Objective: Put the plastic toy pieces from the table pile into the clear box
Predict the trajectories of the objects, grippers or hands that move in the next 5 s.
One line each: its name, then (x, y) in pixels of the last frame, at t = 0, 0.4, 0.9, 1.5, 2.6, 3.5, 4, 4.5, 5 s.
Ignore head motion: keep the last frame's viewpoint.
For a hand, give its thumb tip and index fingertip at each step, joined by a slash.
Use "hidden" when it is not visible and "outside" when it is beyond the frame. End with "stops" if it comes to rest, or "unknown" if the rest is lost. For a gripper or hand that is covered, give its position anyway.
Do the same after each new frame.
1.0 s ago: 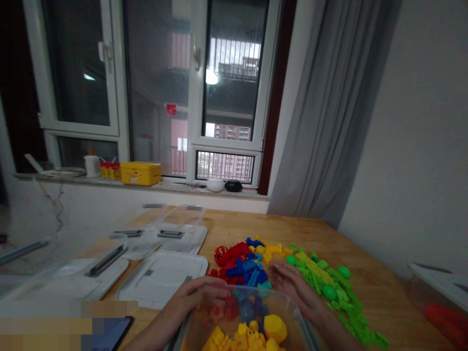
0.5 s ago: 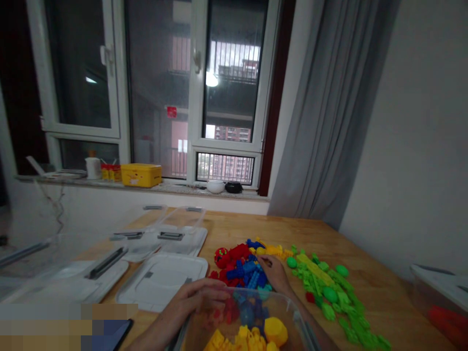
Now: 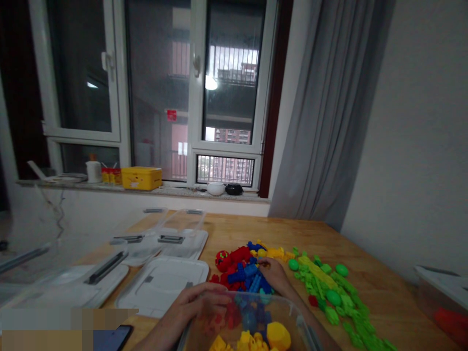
small yellow toy piece: hidden (261, 252) (261, 253) (253, 256) (256, 309) (255, 332) stops
yellow toy block: hidden hidden hidden hidden hidden (272, 256) (274, 256) (267, 254) (257, 306)
right hand: (261, 266)/(256, 263) (260, 267)/(257, 265) (262, 264)/(260, 259) (256, 254)/(252, 246) (255, 302)/(248, 288) (274, 264)/(274, 262) (274, 263)/(270, 259) (261, 253)/(258, 249) (261, 306)/(248, 292)

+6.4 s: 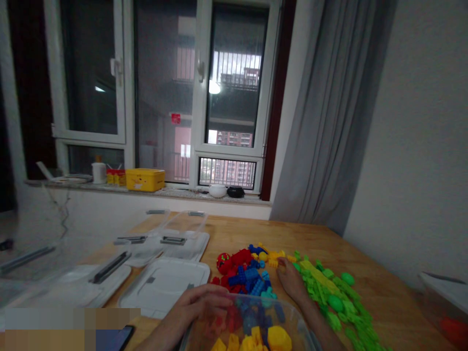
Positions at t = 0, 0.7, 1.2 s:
long yellow toy piece: (276, 257) (273, 258) (267, 244)
right hand: (280, 268)/(278, 259) (276, 265)/(273, 255) (270, 244)/(267, 236)

